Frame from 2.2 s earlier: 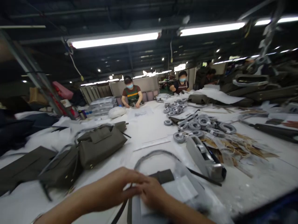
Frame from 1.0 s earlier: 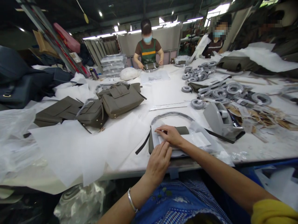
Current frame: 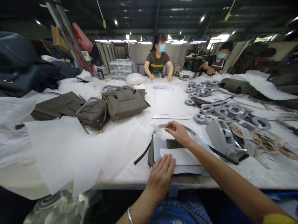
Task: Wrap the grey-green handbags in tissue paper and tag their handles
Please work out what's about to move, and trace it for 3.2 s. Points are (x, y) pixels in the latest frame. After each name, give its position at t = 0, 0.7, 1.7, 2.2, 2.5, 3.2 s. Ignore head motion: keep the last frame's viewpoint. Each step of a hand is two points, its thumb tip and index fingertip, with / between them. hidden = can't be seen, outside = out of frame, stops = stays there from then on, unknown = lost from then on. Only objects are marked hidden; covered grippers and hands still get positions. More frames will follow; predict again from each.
left hand: (170, 171)/(175, 160) (167, 171)/(174, 160) (168, 171)/(175, 160) (167, 172)/(176, 161) (165, 172)/(174, 162) (162, 169)/(166, 159)
right hand: (164, 130)/(163, 126) (168, 128)/(165, 122) (157, 125)/(158, 127) (165, 143)/(162, 143) (170, 157)/(163, 157) (174, 167)/(166, 165)

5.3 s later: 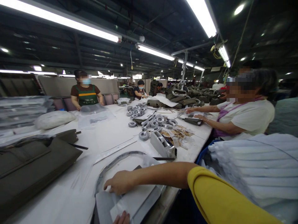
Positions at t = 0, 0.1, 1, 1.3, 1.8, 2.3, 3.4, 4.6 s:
right hand: (113, 190)/(107, 189) (112, 190)/(106, 190) (113, 198)/(112, 199) outside/(128, 217) outside outside outside (122, 205)/(124, 200)

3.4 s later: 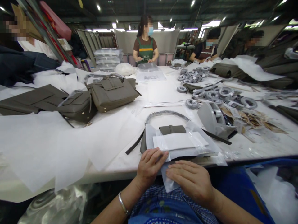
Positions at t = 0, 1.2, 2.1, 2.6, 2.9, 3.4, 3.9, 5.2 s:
left hand: (161, 160)/(168, 154) (157, 157)/(162, 149) (157, 156)/(165, 146) (157, 156)/(163, 146) (157, 155)/(163, 146) (158, 156)/(162, 145) (154, 157)/(160, 146) (154, 154)/(160, 147)
right hand: (176, 178)/(167, 176) (159, 138)/(161, 136) (220, 110)/(219, 114) (247, 120)/(240, 126) (237, 140)/(232, 143) (258, 149)/(248, 147) (190, 160)/(195, 155) (161, 148)/(162, 142)

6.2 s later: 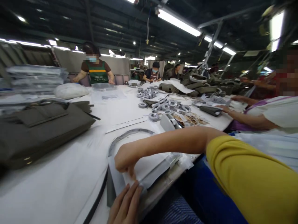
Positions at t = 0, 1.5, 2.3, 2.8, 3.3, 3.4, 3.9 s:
grey-green handbag wrapped in tissue paper: (144, 167) (144, 167) (140, 150) (133, 152) (148, 136) stops
coiled strap in plastic wrap: (154, 116) (154, 116) hidden hidden hidden hidden (163, 99)
right hand: (132, 178)/(134, 168) (133, 153)/(128, 149) (167, 139)/(166, 126) (164, 141)/(160, 128) unknown

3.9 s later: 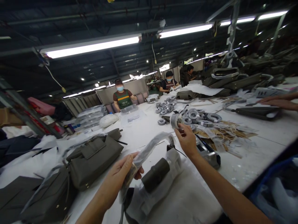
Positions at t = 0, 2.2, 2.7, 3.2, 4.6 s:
grey-green handbag wrapped in tissue paper: (154, 182) hidden hidden (152, 152) (146, 181)
coiled strap in plastic wrap: (176, 121) (189, 126) hidden hidden hidden
cardboard tag strip: hidden hidden hidden (168, 127) (147, 163)
right hand: (175, 130)/(177, 125) (201, 122)/(198, 121) (171, 131)/(171, 129) (166, 125)/(167, 126) (145, 156)/(145, 163)

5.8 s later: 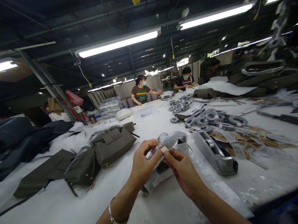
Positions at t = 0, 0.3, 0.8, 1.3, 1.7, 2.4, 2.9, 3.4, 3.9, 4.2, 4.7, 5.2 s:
grey-green handbag wrapped in tissue paper: (163, 167) (163, 169) (167, 166) (168, 164) (168, 162) (167, 161) (167, 161) (163, 163) (162, 166) (165, 166) (170, 160) (164, 166)
cardboard tag strip: (164, 151) (161, 150) (162, 150) (163, 149) (163, 152) (158, 148) (158, 147) (163, 148) (164, 151) (165, 152) (170, 156) (167, 152)
left hand: (161, 150)/(159, 144) (159, 151)/(160, 146) (158, 156)/(162, 145) (160, 157)/(161, 143) (162, 153)/(158, 145) (160, 148)/(154, 143) (158, 147)/(153, 141) (162, 150)/(159, 144) (162, 155)/(160, 148) (164, 156)/(162, 150) (167, 159)/(165, 152) (156, 154)/(159, 149)
right hand: (165, 153)/(162, 153) (164, 152)/(161, 151) (162, 152)/(161, 152) (165, 151)/(161, 148) (175, 153)/(171, 149) (228, 148)/(224, 151) (226, 168)/(225, 170) (170, 154)/(170, 160) (170, 156)/(166, 160) (169, 157)/(166, 155) (171, 159)/(166, 157) (167, 148)/(168, 156)

